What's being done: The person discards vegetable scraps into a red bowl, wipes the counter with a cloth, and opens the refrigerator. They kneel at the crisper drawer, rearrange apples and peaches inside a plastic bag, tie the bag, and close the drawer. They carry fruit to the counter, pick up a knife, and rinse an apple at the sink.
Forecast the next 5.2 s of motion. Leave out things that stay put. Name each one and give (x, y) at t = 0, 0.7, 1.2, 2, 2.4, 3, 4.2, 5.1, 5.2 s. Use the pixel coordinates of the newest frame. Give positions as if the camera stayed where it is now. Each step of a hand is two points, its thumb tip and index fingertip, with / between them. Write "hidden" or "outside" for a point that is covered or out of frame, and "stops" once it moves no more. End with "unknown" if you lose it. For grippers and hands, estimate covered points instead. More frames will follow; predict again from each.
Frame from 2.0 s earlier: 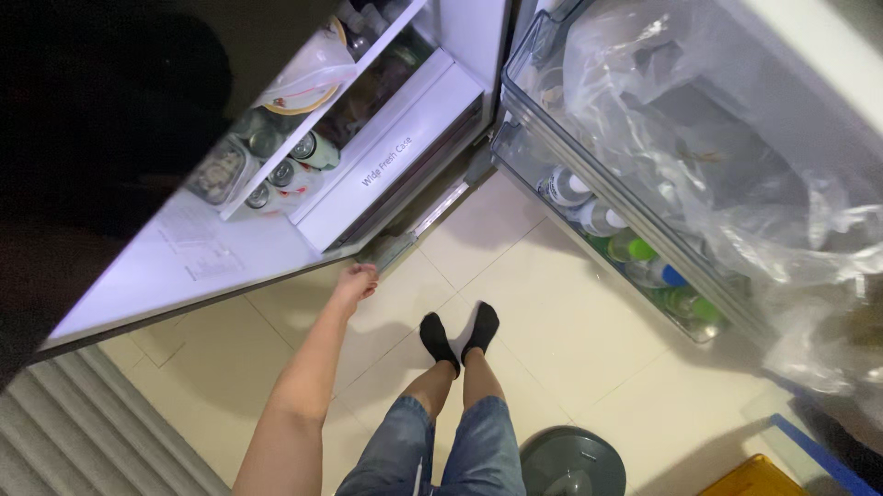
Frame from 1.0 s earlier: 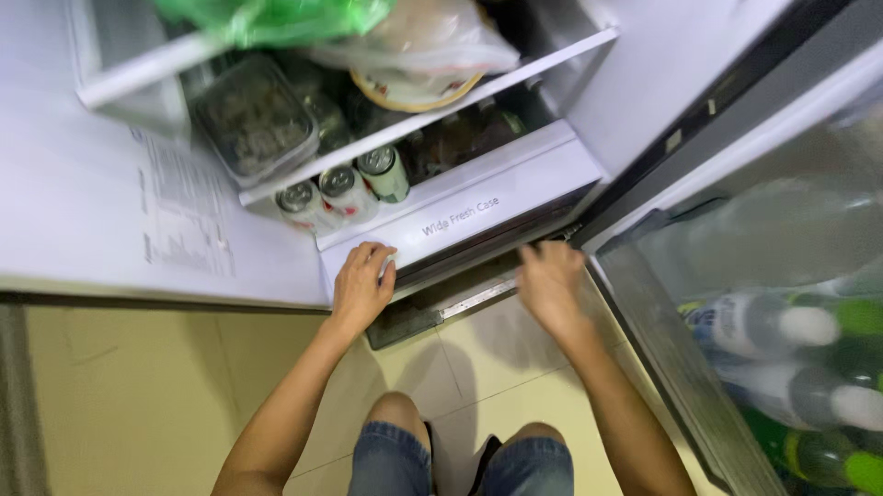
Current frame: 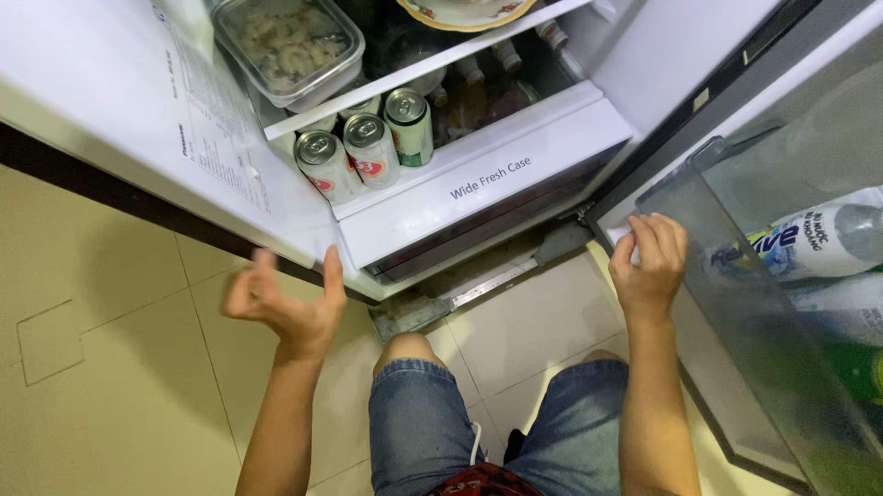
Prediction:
clear crisper drawer: (499, 220) (492, 211) (494, 217) (506, 240) stops
white Wide Fresh Case flap: (488, 178) (488, 178) (484, 158) stops
refrigerator door with bottle racks: (780, 282) (742, 278) (742, 278) (794, 308) (794, 313) (785, 305) stops
left hand: (330, 252)/(267, 253) (301, 220)/(270, 228) (293, 227)/(257, 238) (357, 234)/(331, 226) (498, 241)/(486, 220) (470, 203)/(462, 204) (495, 224)/(491, 217) (464, 213)/(468, 214) (456, 216)/(462, 219)
right hand: (637, 232)/(634, 218) (470, 193)/(474, 210) (490, 226)/(488, 236) (663, 321)/(730, 302) (662, 319)/(719, 293) (493, 200)/(491, 190) (508, 240)/(511, 234) (518, 229)/(519, 222) (519, 230)/(520, 223)

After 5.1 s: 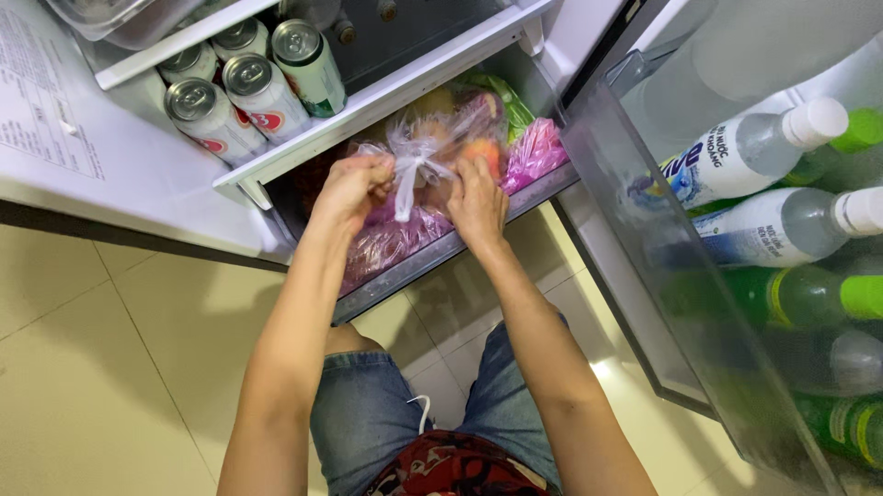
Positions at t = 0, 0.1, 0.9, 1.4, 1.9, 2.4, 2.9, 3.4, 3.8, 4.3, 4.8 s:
clear plastic bag of fruit: (425, 154) (426, 155) (448, 158) (432, 161) (437, 154) (424, 157) (427, 158) (432, 163) (423, 168) (416, 176) (407, 170)
large red apple: hidden hidden hidden (430, 140) (430, 140) (428, 140) (494, 210) (528, 236) (540, 208) (513, 222) (447, 186)
left hand: (394, 165)/(398, 165) (385, 168)/(392, 171) (428, 201)/(408, 172) (395, 231)/(391, 220) (392, 232)/(387, 215) (393, 229)/(389, 210) (394, 234)/(389, 216) (394, 237)/(390, 220) (386, 252)/(389, 244) (353, 263)/(354, 257) (361, 260)/(358, 248)
right hand: (457, 178)/(457, 170) (458, 179)/(459, 171) (532, 149)/(525, 152) (464, 169)/(463, 163) (449, 156)/(445, 144) (417, 164)/(435, 113) (511, 252)/(509, 175) (577, 223)/(507, 210) (563, 220)/(560, 178) (518, 245)/(536, 186) (435, 214)/(466, 153)

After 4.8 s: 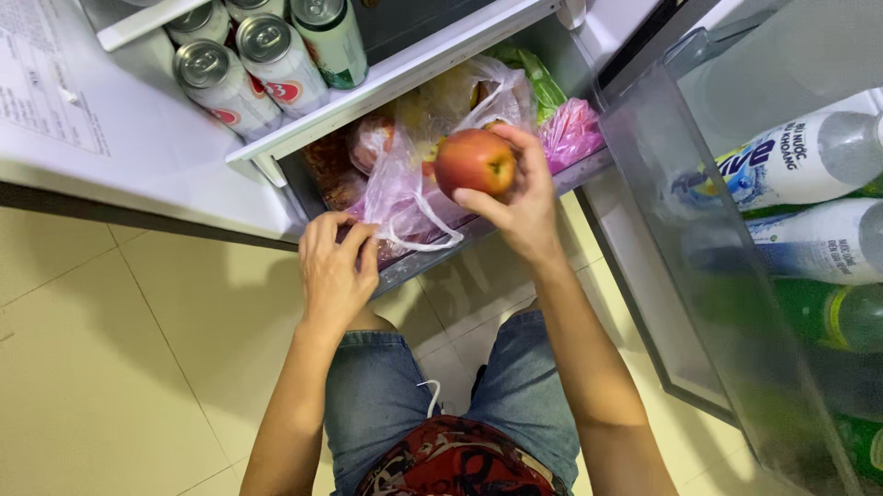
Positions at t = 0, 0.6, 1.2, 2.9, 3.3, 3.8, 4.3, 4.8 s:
clear plastic bag of fruit: (435, 145) (449, 149) (445, 145) (444, 141) (448, 146) (454, 143) (451, 142) (456, 135)
large red apple: (475, 165) (516, 150) (533, 146) hidden hidden hidden hidden hidden
left hand: (374, 242)/(372, 229) (384, 194)/(385, 163) (366, 202)/(351, 128) (418, 234)/(428, 205) (420, 250)/(439, 228) (418, 252)/(434, 230) (415, 244)/(421, 222) (409, 245)/(406, 221)
right hand: (459, 196)/(497, 128) (503, 178)/(527, 119) (513, 171)/(545, 112) unknown

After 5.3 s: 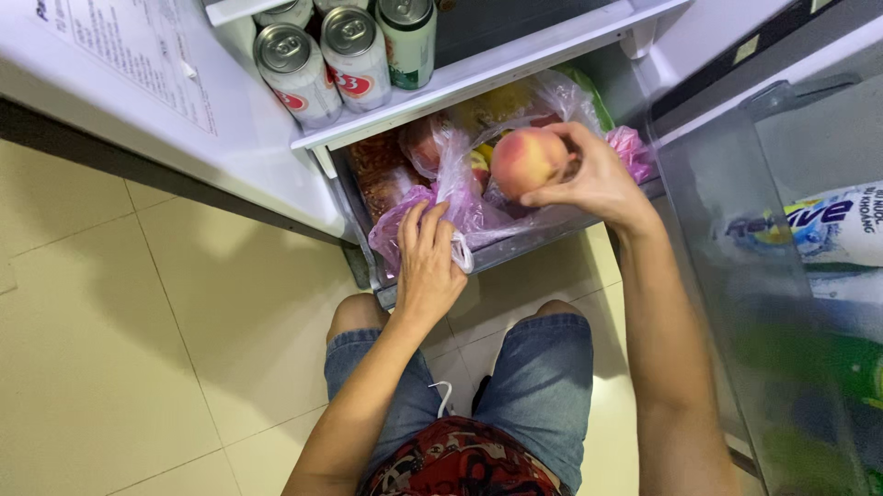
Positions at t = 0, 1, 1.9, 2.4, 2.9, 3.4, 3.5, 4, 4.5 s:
clear plastic bag of fruit: (494, 145) (511, 148) (517, 151) (518, 149) (517, 152) (520, 154) (520, 154) (516, 160) (530, 149)
pink-yellow peach: (530, 164) (543, 202) (519, 214) (513, 214) (526, 193) (512, 201) (510, 202) (540, 211) (540, 211)
left hand: (445, 258)/(449, 228) (445, 261)/(449, 234) (462, 265)/(493, 225) (464, 261)/(464, 205) (464, 257)/(464, 231) (461, 260)/(471, 240) (458, 263)/(474, 241) (470, 262)/(457, 255) (504, 230)/(507, 184)
right hand: (532, 203)/(541, 134) (502, 233)/(557, 161) (488, 234)/(540, 185) (483, 235)/(530, 188) (506, 215)/(544, 156) (499, 217)/(529, 174) (499, 216)/(528, 176) (571, 152)/(594, 102) (625, 88)/(602, 103)

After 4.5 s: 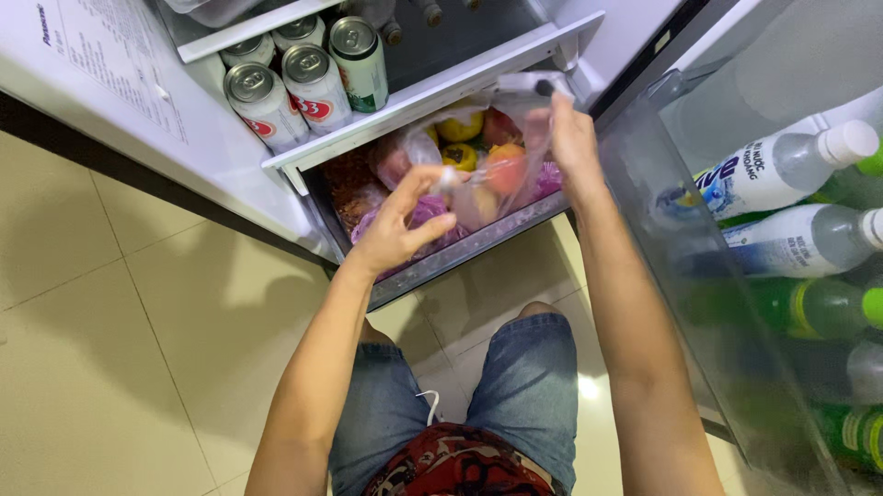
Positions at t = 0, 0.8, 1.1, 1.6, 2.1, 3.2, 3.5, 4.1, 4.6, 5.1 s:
clear crisper drawer: (462, 190) (462, 190) (462, 190) (462, 190) (462, 190) (461, 183) (456, 167) (457, 177) (461, 183) (470, 179)
white Wide Fresh Case flap: (436, 90) (436, 90) (436, 90) (436, 90) (436, 90) (434, 97) (443, 113) (449, 118) (462, 125) (462, 125)
left hand: (453, 223)/(451, 183) (476, 126)/(486, 138) (474, 171)/(475, 155) (470, 155)/(470, 146) (419, 195)/(411, 191) (256, 237)/(183, 230) (250, 213)/(185, 203) (259, 213)/(182, 192) (271, 227)/(181, 200) (281, 227)/(182, 213)
right hand: (549, 98)/(535, 113) (501, 139)/(500, 126) (498, 139)/(493, 130) (474, 128)/(474, 147) (528, 135)/(527, 130) (469, 217)/(477, 198) (455, 181)/(471, 161) (463, 166)/(467, 145) (476, 145)/(461, 157) (469, 164)/(509, 155)

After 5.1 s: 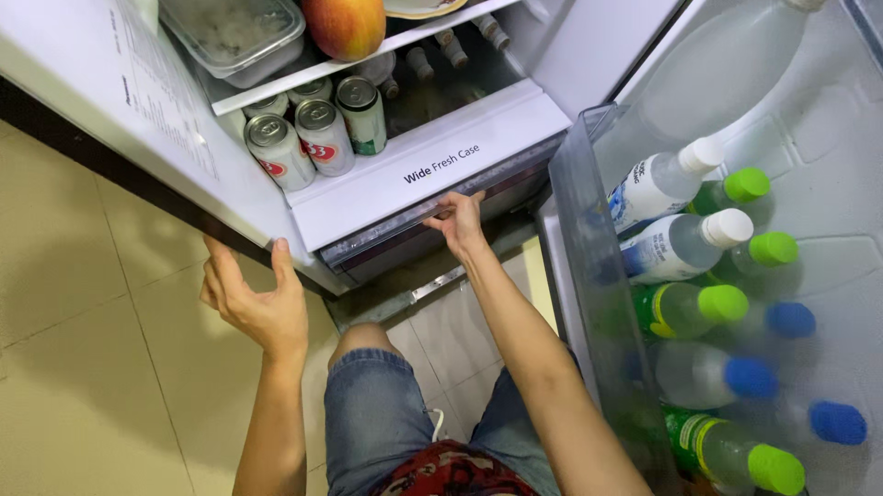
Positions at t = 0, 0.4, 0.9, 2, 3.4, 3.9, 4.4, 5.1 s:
white Wide Fresh Case flap: (436, 165) (436, 165) (436, 165) (427, 156) (409, 131) stops
left hand: (284, 243)/(210, 230) (277, 237)/(205, 223) (268, 248)/(202, 237) (264, 241)/(204, 233) (270, 233)/(206, 222) (430, 210)/(438, 191) (387, 191)/(379, 166) (390, 264)/(402, 247)
right hand: (443, 197)/(479, 191) (442, 197)/(468, 175) (459, 193)/(467, 184) (459, 202)/(444, 199) (487, 257)/(471, 264) (458, 214)/(464, 203) (495, 208)/(487, 183) (432, 219)/(430, 211)

